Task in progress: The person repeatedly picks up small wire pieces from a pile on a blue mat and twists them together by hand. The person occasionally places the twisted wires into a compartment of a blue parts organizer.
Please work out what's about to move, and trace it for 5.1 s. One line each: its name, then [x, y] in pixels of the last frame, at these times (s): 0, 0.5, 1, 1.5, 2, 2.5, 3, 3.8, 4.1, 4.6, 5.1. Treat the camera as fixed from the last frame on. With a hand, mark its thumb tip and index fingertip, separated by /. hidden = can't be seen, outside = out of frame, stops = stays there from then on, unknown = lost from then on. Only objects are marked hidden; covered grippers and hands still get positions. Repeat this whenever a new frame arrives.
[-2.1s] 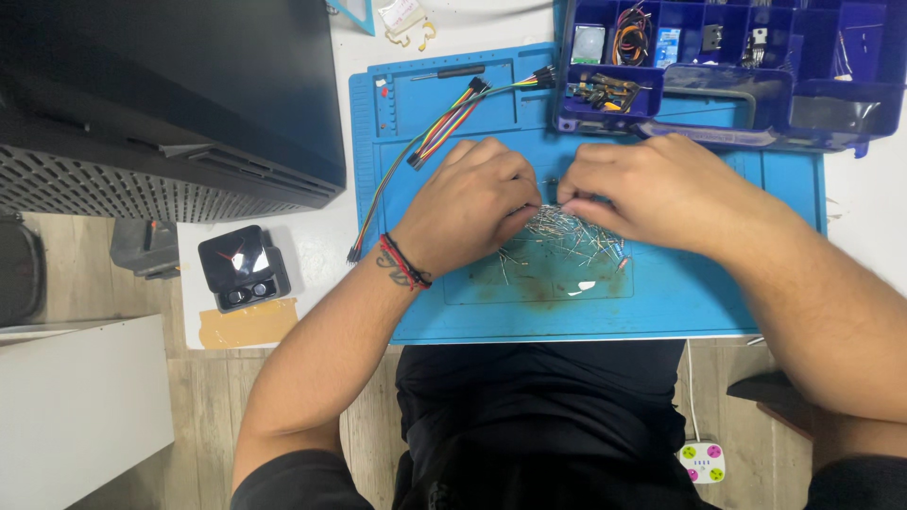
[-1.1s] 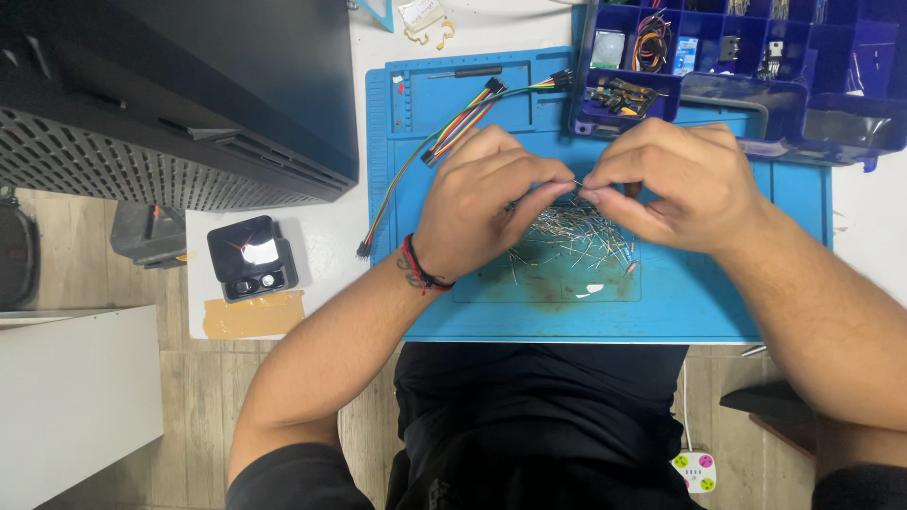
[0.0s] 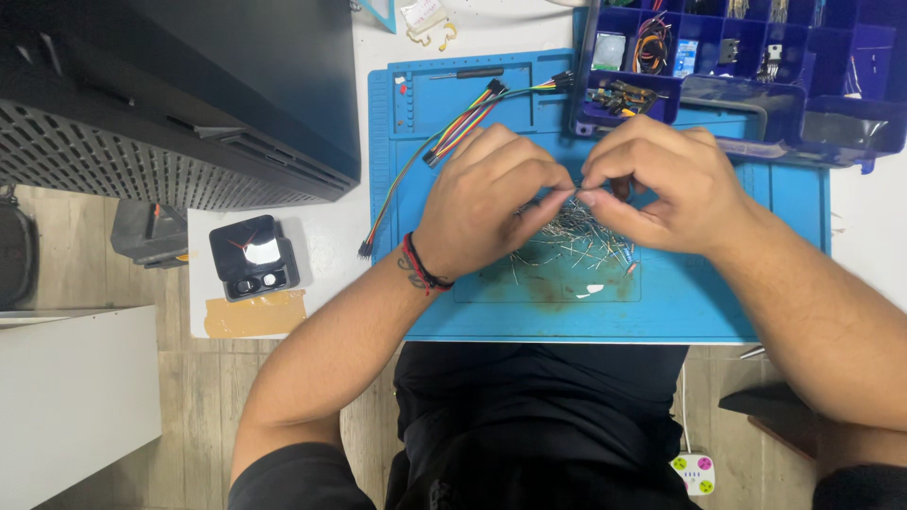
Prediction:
small resistor with wire leads: [577, 190] [575, 196] [583, 180] [575, 179] [576, 171] hidden hidden hidden hidden hidden hidden
pile of thin wire pieces: [572, 229] [572, 229] [572, 229] [572, 229] [572, 229] [572, 229] [572, 229] [572, 229] [530, 211] [534, 198] [549, 199]
left hand: [570, 187]/[564, 188] [572, 190]/[567, 189] [572, 188]/[568, 180] [564, 185]/[563, 173] [561, 180]/[560, 158] [579, 190]/[585, 185] [521, 158]/[546, 151] [504, 216]/[514, 197] [510, 207]/[507, 200] [502, 206]/[510, 193] [493, 204]/[504, 195]
right hand: [579, 189]/[593, 183] [579, 192]/[587, 190] [623, 175]/[634, 169] [558, 206]/[584, 175] [588, 163]/[599, 168] [846, 10]/[848, 35] unknown

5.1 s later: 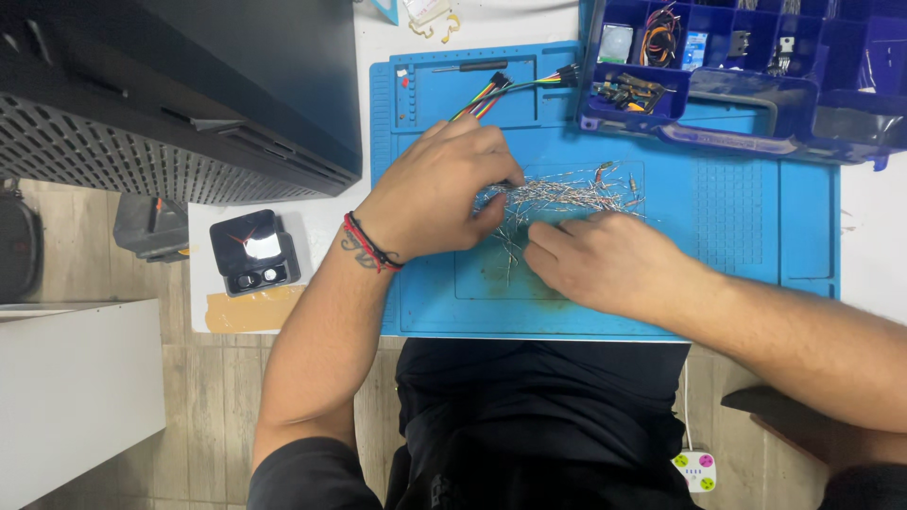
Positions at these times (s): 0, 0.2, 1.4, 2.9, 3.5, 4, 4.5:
pile of thin wire pieces: [556, 194] [557, 195] [556, 190] [603, 198] stops
left hand: [497, 199]/[509, 190] [490, 195]/[503, 191] [551, 207]/[531, 184] [579, 190]/[585, 177] [578, 183]/[580, 177] [579, 184]/[569, 183] [582, 182]/[566, 179]
right hand: [544, 255]/[557, 262] [551, 253]/[560, 259] [590, 171]/[591, 177] [584, 172]/[594, 178] [587, 168]/[592, 171] stops

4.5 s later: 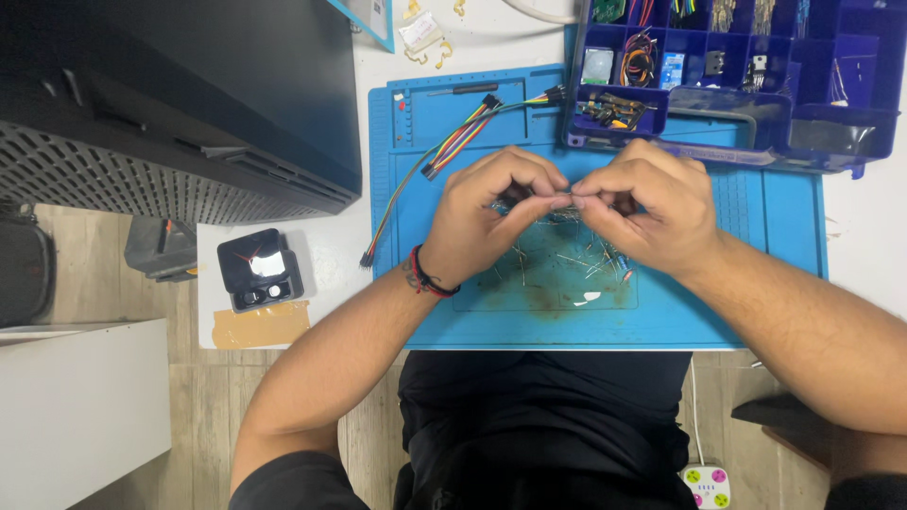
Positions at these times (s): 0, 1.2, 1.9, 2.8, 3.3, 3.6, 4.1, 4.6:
left hand: [566, 198]/[551, 196] [565, 199]/[578, 189] [555, 196]/[563, 184] [544, 215]/[552, 185] [546, 210]/[545, 205] [544, 210]/[541, 206] [543, 206]/[539, 206] [551, 196]/[550, 195]

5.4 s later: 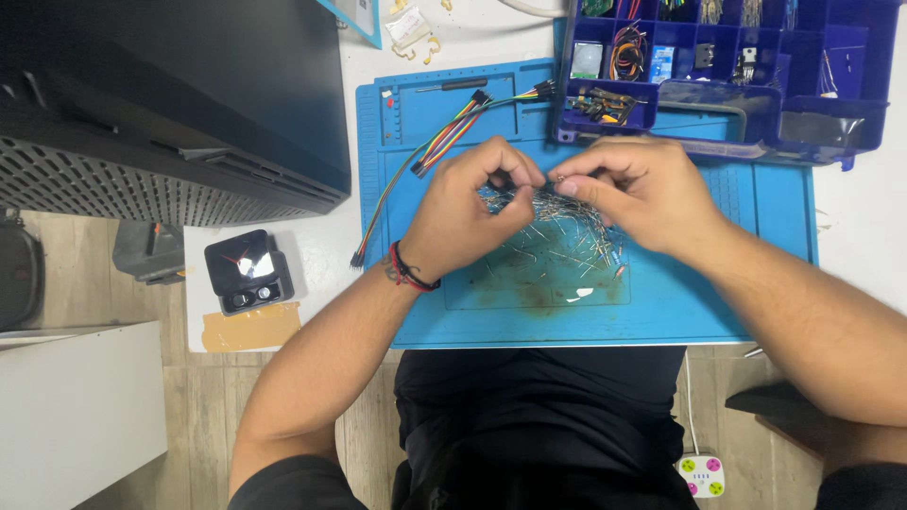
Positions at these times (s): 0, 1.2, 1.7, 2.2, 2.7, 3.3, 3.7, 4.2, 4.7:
small resistor with wire leads: [550, 183] [564, 171] [579, 168] [565, 182] [563, 184] [561, 181] [562, 182] [560, 187] [569, 164]
left hand: [535, 189]/[529, 187] [533, 169]/[536, 162] [515, 157]/[533, 155] [547, 183]/[551, 178] [547, 186]/[544, 185] [554, 186]/[556, 182] [550, 187]/[556, 181] [547, 186]/[557, 183] [531, 170]/[548, 158]
right hand: [566, 184]/[556, 177] [578, 171]/[580, 167] [578, 164]/[582, 160] [571, 175]/[573, 175] [569, 177]/[574, 175] [568, 174]/[572, 175] [565, 176]/[572, 176] [565, 177]/[569, 179] [581, 154]/[583, 156]

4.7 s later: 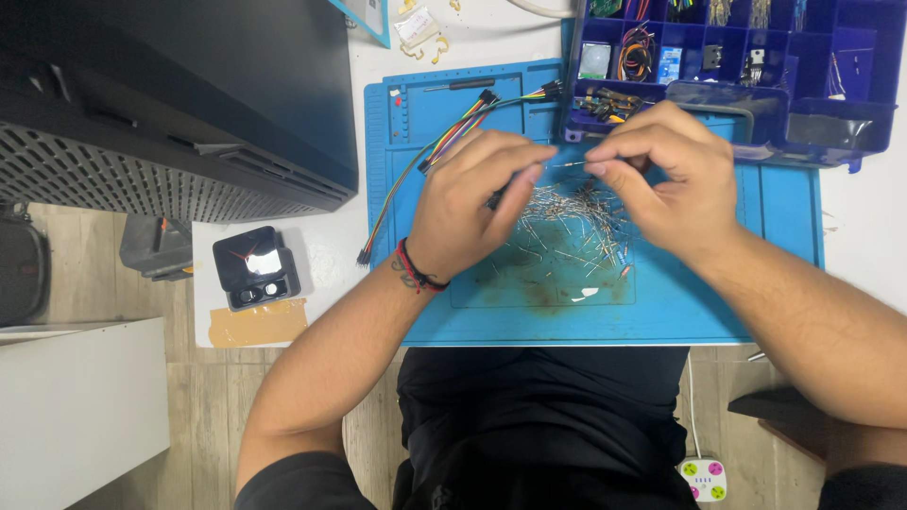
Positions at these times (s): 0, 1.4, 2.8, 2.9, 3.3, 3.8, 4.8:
small resistor with wire leads: [575, 164] [563, 172] [576, 188] [575, 188] [570, 186] [566, 181] [568, 175]
left hand: [538, 170]/[555, 158] [555, 181]/[563, 157] [562, 193]/[557, 186] [561, 193]/[557, 186] [562, 190]/[567, 178] [558, 185]/[563, 179] [547, 184]/[564, 173]
right hand: [587, 155]/[589, 156] [572, 167]/[576, 167] [592, 177]/[597, 177] [592, 176]/[597, 178] [574, 183]/[576, 181] [578, 177]/[579, 174] [576, 175]/[579, 170]

